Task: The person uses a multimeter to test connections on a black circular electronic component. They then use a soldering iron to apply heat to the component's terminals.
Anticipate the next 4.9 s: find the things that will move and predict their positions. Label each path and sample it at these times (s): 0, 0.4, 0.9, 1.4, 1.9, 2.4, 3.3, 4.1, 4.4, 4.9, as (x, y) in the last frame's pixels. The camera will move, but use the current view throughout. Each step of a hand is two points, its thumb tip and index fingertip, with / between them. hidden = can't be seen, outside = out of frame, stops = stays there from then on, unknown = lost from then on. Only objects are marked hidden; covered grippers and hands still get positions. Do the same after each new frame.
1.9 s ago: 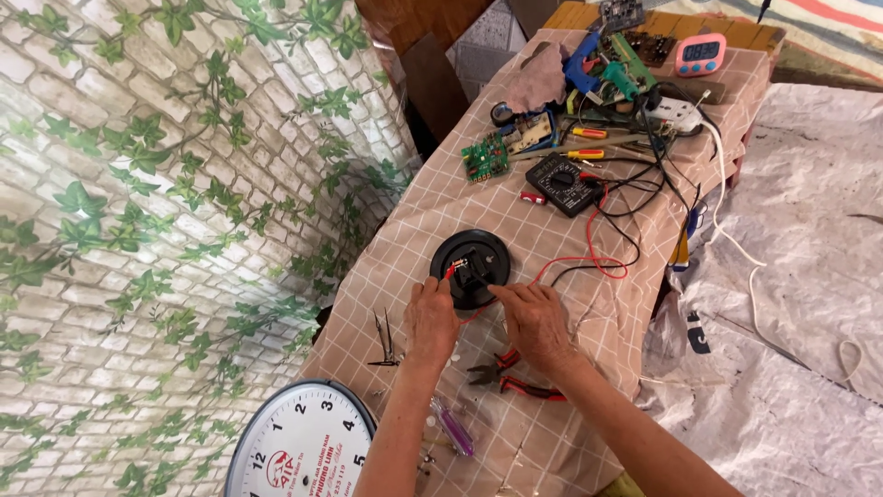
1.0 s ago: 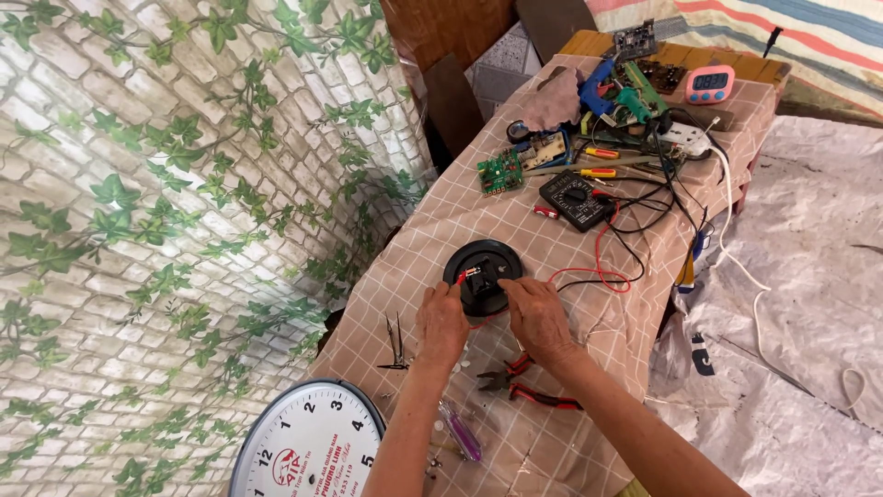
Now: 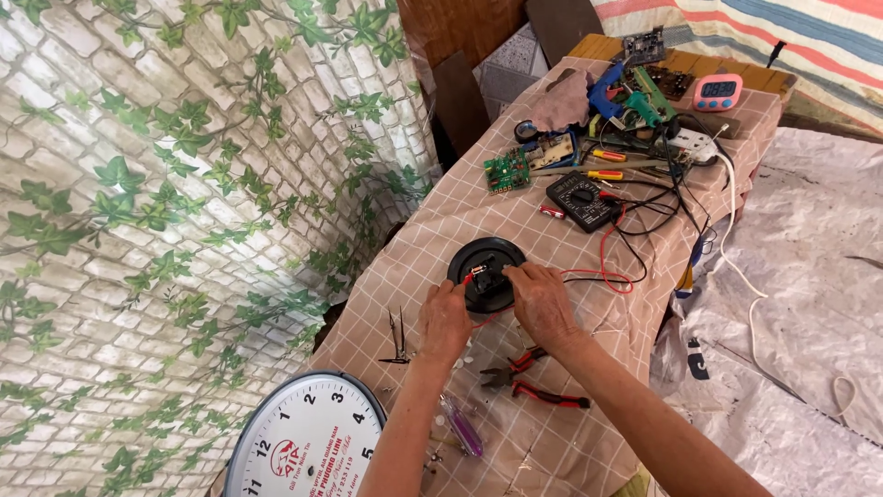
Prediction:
right hand: (516, 280)/(503, 275) (514, 273)/(502, 268) (510, 275)/(499, 270) (505, 277)/(494, 275) (512, 270)/(501, 266) (507, 270)/(497, 266) stops

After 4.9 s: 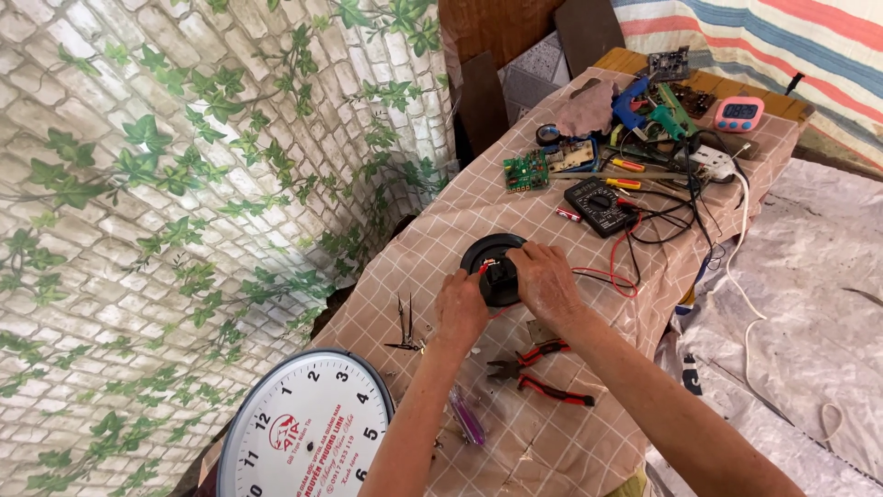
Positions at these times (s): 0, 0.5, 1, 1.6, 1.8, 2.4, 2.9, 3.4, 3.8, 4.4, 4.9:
right hand: (520, 262)/(510, 260) (520, 263)/(512, 264) (521, 263)/(512, 261) (526, 270)/(516, 265) (526, 269)/(517, 267) (524, 268)/(512, 261) (521, 265)/(511, 262) (521, 270)/(512, 266) (531, 272)/(520, 261) (537, 279)/(527, 270) (542, 276)/(532, 267)

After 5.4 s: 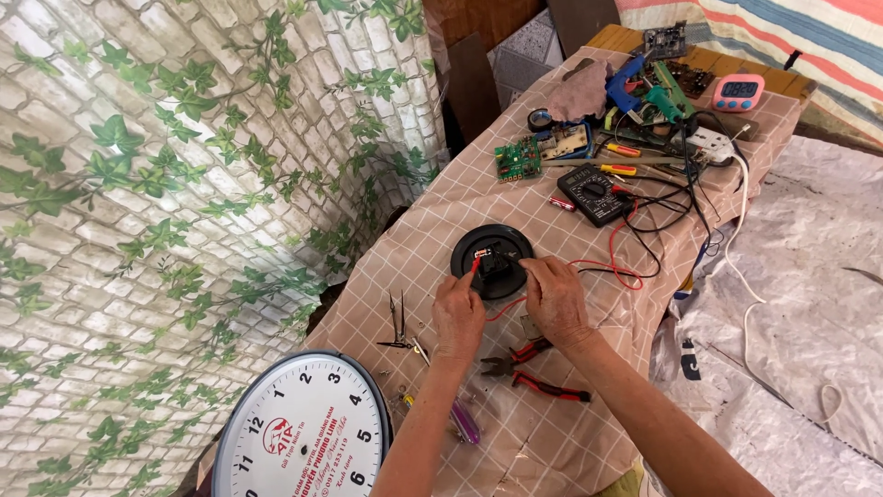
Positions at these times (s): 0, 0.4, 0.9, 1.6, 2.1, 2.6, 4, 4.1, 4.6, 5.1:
red multimeter probe: (473, 269) (474, 268) (474, 269) (516, 254) (553, 248) (572, 201) (592, 142) (589, 139) (600, 145) (600, 145)
black multimeter probe: (516, 260) (514, 259) (516, 256) (547, 256) (571, 255) hidden hidden hidden (614, 133) (614, 133)
left hand: (469, 293)/(472, 276) (470, 294)/(472, 277) (471, 291)/(474, 273) (527, 277)/(500, 256) (568, 264)/(544, 250) (594, 210)/(577, 200) (525, 197)/(519, 181) (515, 208)/(510, 189) (575, 225)/(549, 181) (618, 209)/(569, 159)
right hand: (531, 274)/(520, 264) (528, 274)/(518, 263) (532, 269)/(520, 260) (541, 286)/(538, 274) (580, 279)/(579, 261) (609, 225)/(600, 217) (615, 149)/(613, 140) (613, 151)/(607, 141) (603, 174)/(608, 171) (595, 185)/(600, 181)

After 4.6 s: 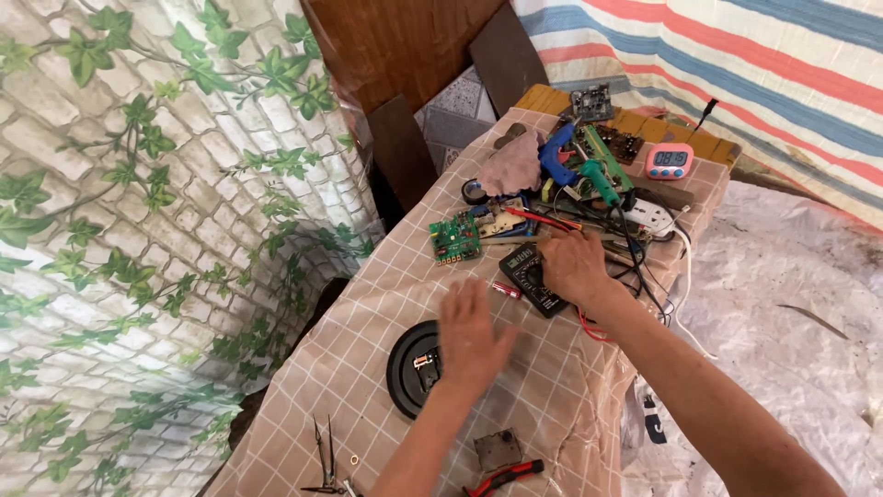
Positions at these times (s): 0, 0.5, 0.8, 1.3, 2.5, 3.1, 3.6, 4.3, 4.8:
left hand: (520, 333)/(487, 283) (566, 314)/(507, 249) (564, 312)/(507, 250) (563, 311)/(507, 250) (556, 313)/(507, 251) (557, 314)/(505, 251) (563, 311)/(502, 250) (455, 391)/(397, 352) (466, 412)/(393, 369)
right hand: (545, 261)/(550, 256) (538, 272)/(542, 266) (539, 273)/(541, 270) (538, 271)/(545, 273) (534, 268)/(542, 268) (532, 271)/(541, 268) (605, 413)/(601, 405) (650, 480)/(644, 467) outside

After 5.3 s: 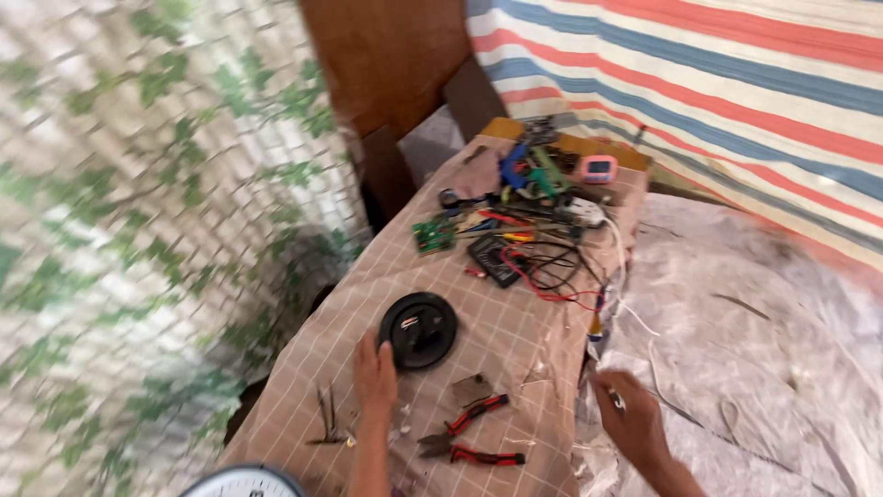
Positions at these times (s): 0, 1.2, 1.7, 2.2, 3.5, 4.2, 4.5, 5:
green-handled soldering iron: (539, 181) (539, 181) (539, 181) (538, 177) (531, 192) (505, 252) (490, 297) (463, 318)
right hand: (596, 385)/(593, 380) (569, 200)/(572, 202) (574, 194)/(562, 191) (544, 188)/(553, 192) (574, 188)/(557, 191) (538, 260)/(520, 246) (522, 310)/(508, 298) (485, 335)/(476, 311)

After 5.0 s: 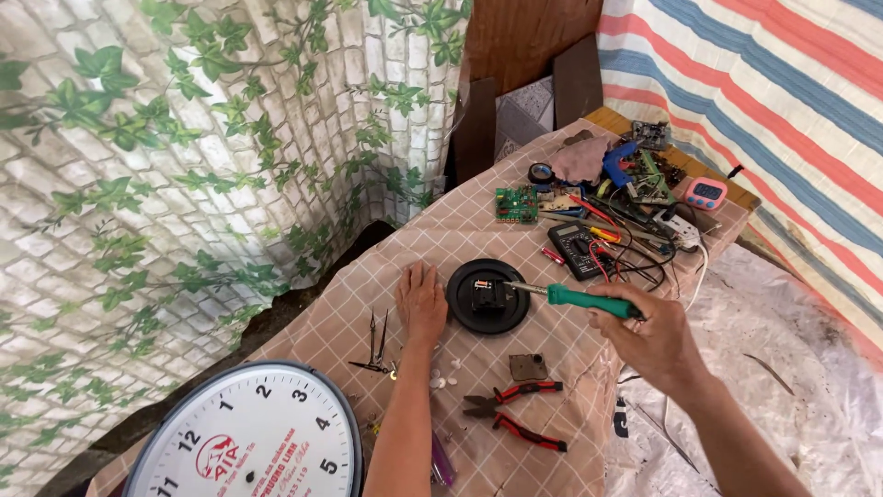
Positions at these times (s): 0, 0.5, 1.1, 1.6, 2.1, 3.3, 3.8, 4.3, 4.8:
green-handled soldering iron: (568, 297) (549, 315) (554, 335) (548, 330) (525, 311) (517, 310) (517, 309) (515, 307) (509, 314)
left hand: (439, 287)/(433, 269) (475, 309)/(458, 277) (412, 297)/(413, 282) (485, 321)/(463, 280) (482, 321)/(478, 301) (479, 321)/(455, 296) (507, 338)/(458, 293) (506, 335)/(463, 290) (507, 334)/(464, 290)
right hand: (596, 320)/(592, 294) (564, 335)/(567, 318) (574, 361)/(580, 344) (567, 354)/(571, 337) (538, 329)/(543, 314) (528, 324)/(531, 314) (526, 321)/(530, 310) (526, 321)/(530, 312) (517, 327)/(522, 316)

